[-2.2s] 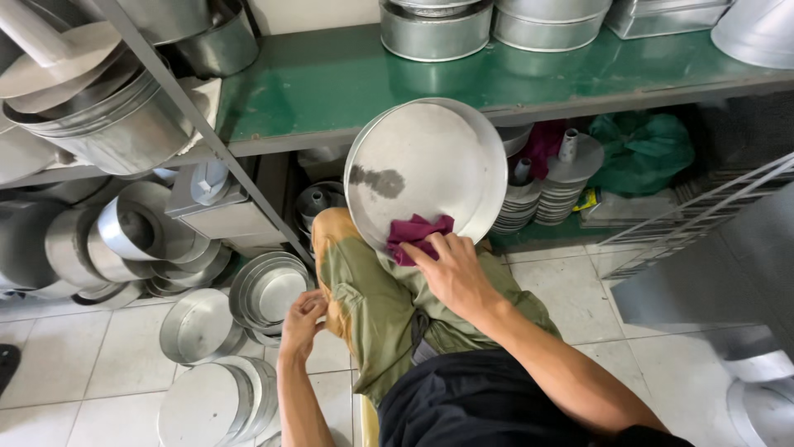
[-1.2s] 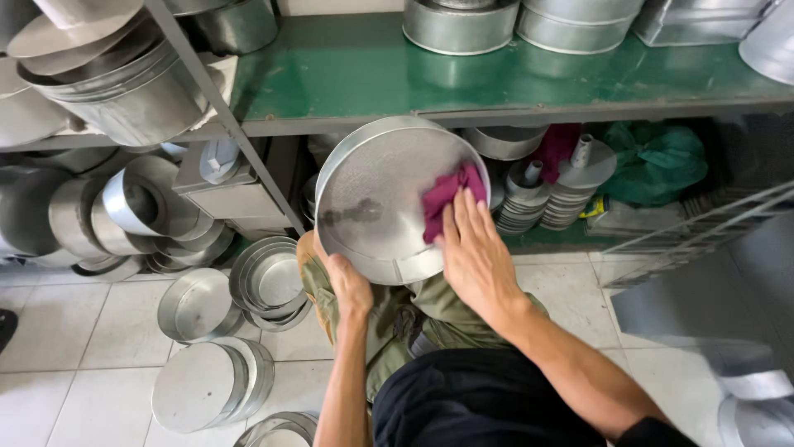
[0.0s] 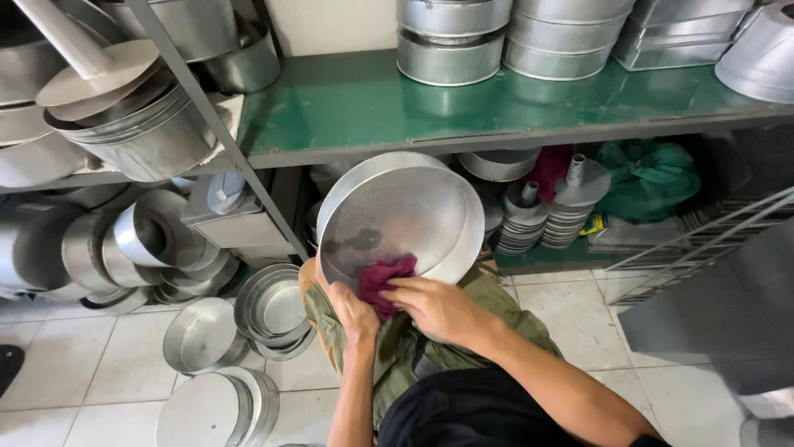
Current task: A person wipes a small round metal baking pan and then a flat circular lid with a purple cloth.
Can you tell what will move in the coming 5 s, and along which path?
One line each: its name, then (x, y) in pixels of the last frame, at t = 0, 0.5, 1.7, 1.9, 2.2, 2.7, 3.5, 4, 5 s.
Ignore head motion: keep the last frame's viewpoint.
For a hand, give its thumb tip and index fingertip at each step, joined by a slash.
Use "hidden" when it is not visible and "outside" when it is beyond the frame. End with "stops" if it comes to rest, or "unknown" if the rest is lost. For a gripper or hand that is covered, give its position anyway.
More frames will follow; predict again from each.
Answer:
round metal baking pan: (401, 226) (406, 227) (411, 210) (418, 211) (426, 210) (422, 219) (432, 219) (417, 218) (439, 221)
purple cloth: (386, 283) (389, 280) (460, 231) (457, 237) (374, 254) (399, 276) (398, 272) (383, 270) (434, 275)
left hand: (343, 265)/(319, 250) (339, 296)/(327, 250) (336, 276)/(330, 236) (348, 272)/(336, 240) (356, 272)/(346, 238) (349, 267)/(338, 231) (358, 272)/(350, 239) (346, 274)/(339, 242) (362, 273)/(354, 241)
right hand: (395, 309)/(384, 305) (396, 310)/(385, 304) (465, 271)/(451, 260) (459, 274)/(446, 265) (395, 293)/(362, 259) (421, 303)/(398, 293) (407, 296)/(396, 287) (394, 290)/(383, 285) (451, 291)/(442, 293)

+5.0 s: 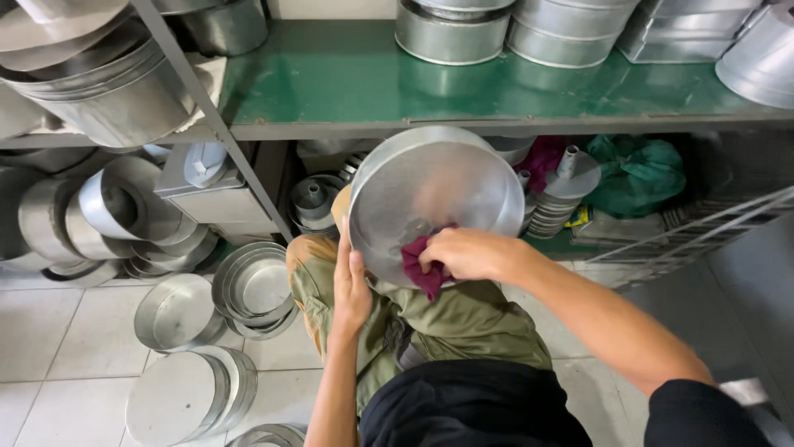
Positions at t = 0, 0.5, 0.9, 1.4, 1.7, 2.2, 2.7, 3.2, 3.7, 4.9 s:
round metal baking pan: (435, 206) (426, 203) (431, 210) (419, 205) (433, 205) (422, 211) (421, 214) (414, 215) (431, 220) (427, 230)
purple cloth: (426, 262) (376, 165) (382, 249) (367, 237) (408, 255) (473, 236) (376, 259) (378, 258) (373, 199) (365, 236)
left hand: (352, 257)/(345, 223) (351, 258)/(339, 223) (352, 256)/(345, 224) (347, 260)/(337, 229) (363, 260)/(346, 225) (326, 268)/(324, 219) (341, 261)/(334, 226) (335, 261)/(328, 227) (346, 266)/(343, 227) (347, 262)/(346, 228)
right hand: (442, 280)/(433, 281) (366, 186)/(380, 160) (385, 273)/(372, 264) (369, 264)/(354, 251) (408, 322)/(400, 273) (486, 267)/(481, 269) (411, 301)/(364, 276) (391, 285)/(373, 286) (380, 218)/(376, 192) (370, 262)/(356, 239)

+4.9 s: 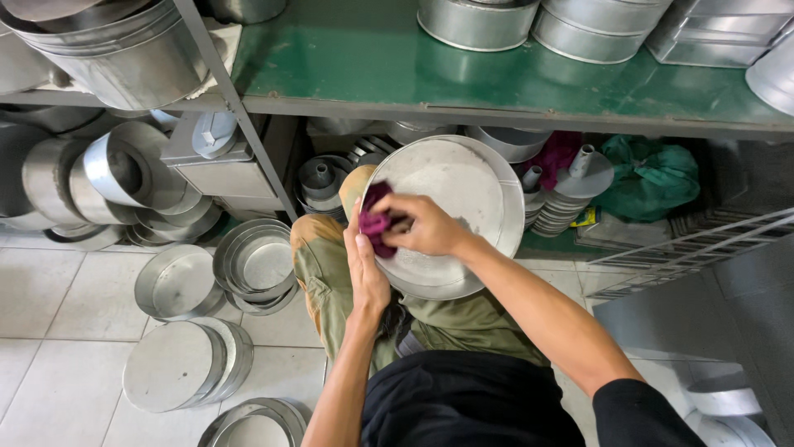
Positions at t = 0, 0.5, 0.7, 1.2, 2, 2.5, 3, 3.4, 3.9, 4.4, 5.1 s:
round metal baking pan: (442, 217) (446, 215) (451, 218) (452, 219) (450, 225) (456, 222) (456, 223) (451, 225) (453, 224) (455, 227) (443, 229)
purple cloth: (377, 219) (379, 183) (377, 188) (401, 170) (517, 197) (439, 150) (474, 165) (423, 273) (398, 194) (390, 246) (415, 284)
left hand: (358, 243)/(359, 208) (366, 239)/(361, 207) (371, 234)/(369, 204) (372, 234)/(373, 199) (375, 235)/(376, 201) (379, 235)/(380, 202) (378, 235)/(380, 200) (366, 239)/(370, 207) (365, 240)/(369, 209) (366, 242)/(372, 208) (355, 243)/(354, 208)
right hand: (381, 245)/(368, 221) (382, 215)/(368, 202) (389, 222)/(366, 208) (406, 200)/(382, 183) (520, 209)/(526, 201) (433, 181)/(427, 146) (471, 182)/(468, 171) (443, 292)/(425, 268) (392, 191)/(400, 181) (386, 261)/(375, 237) (402, 290)/(391, 283)

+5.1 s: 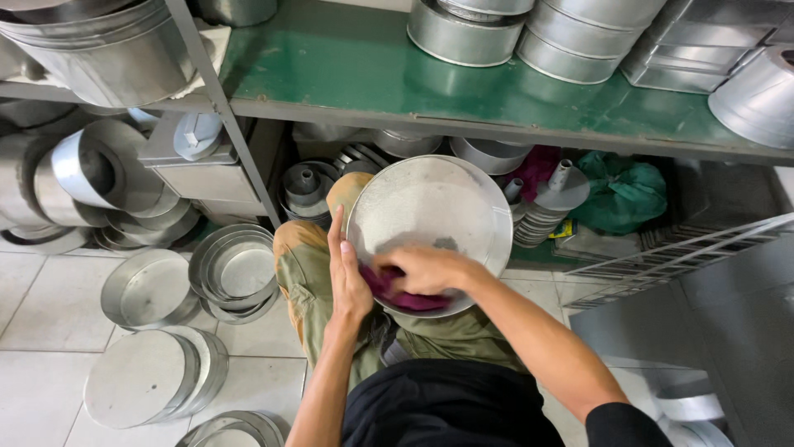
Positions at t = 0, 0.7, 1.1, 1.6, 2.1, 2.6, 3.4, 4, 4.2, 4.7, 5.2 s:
purple cloth: (399, 291) (373, 275) (391, 282) (384, 280) (393, 289) (435, 176) (379, 256) (388, 242) (409, 189) (432, 195) (427, 266)
left hand: (341, 249)/(340, 213) (332, 248)/(338, 216) (353, 247)/(361, 213) (340, 245)/(347, 213) (355, 244)/(360, 211) (363, 245)/(358, 212) (361, 246)/(357, 214) (360, 244)/(357, 213) stops
right hand: (387, 296)/(375, 289) (373, 289)/(363, 276) (393, 284)/(369, 275) (379, 286)/(359, 273) (400, 303)/(383, 301) (438, 193)/(431, 189) (372, 280)/(366, 266) (396, 281)/(373, 272) (396, 225)/(384, 199) (411, 224)/(401, 191) (451, 292)/(413, 294)

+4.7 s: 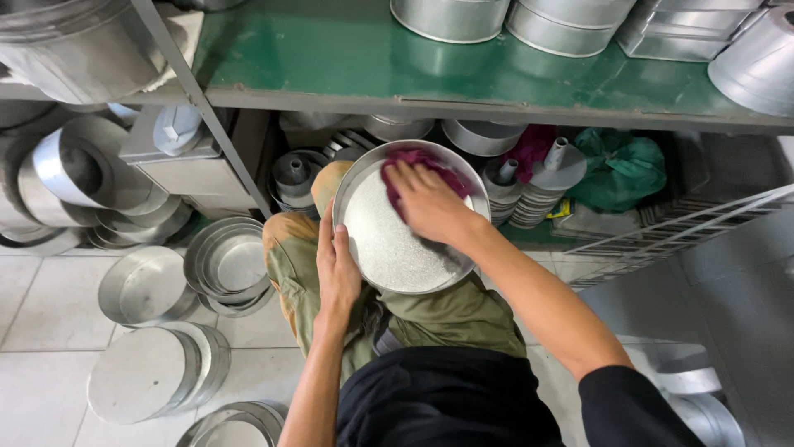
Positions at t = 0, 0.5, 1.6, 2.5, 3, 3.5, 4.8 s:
round metal baking pan: (411, 216) (414, 219) (411, 220) (407, 219) (411, 220) (469, 169) (404, 224)
purple cloth: (419, 179) (417, 252) (384, 193) (388, 191) (417, 286) (584, 160) (359, 211)
left hand: (338, 232)/(334, 202) (339, 233)/(336, 204) (336, 229)/(333, 200) (335, 230)/(331, 201) (336, 231)/(336, 203) (292, 228)/(315, 208) (327, 248)/(351, 249)
right hand: (399, 209)/(388, 176) (441, 278)/(404, 281) (375, 224)/(367, 186) (381, 217)/(375, 181) (407, 321)/(415, 297) (531, 191)/(531, 197) (327, 258)/(299, 231)

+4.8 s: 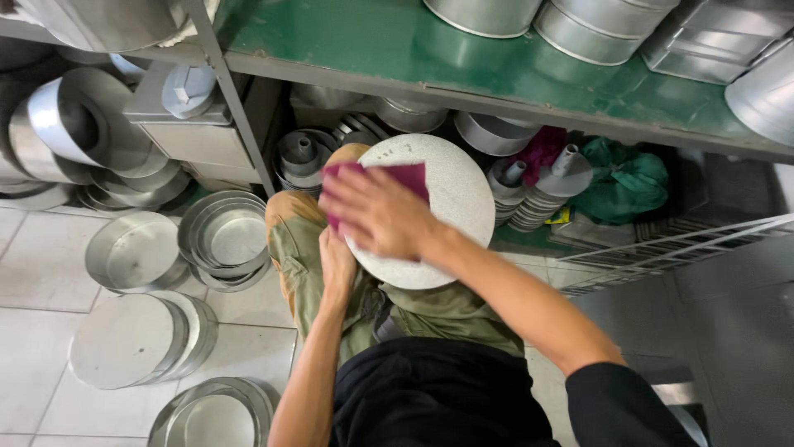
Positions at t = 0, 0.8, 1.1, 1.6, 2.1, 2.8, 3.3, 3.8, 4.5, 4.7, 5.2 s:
purple cloth: (378, 194) (380, 220) (426, 170) (418, 238) (439, 182) (409, 163) (445, 233) (418, 161) (384, 207) (420, 162) (429, 240)
right hand: (341, 239)/(316, 208) (342, 264)/(321, 230) (391, 173)/(384, 142) (375, 283)/(360, 244) (397, 197)/(396, 161) (367, 183)/(355, 149) (404, 270)/(396, 230) (370, 176)/(364, 144) (342, 246)/(325, 207) (374, 179)/(367, 146) (383, 281)/(372, 239)

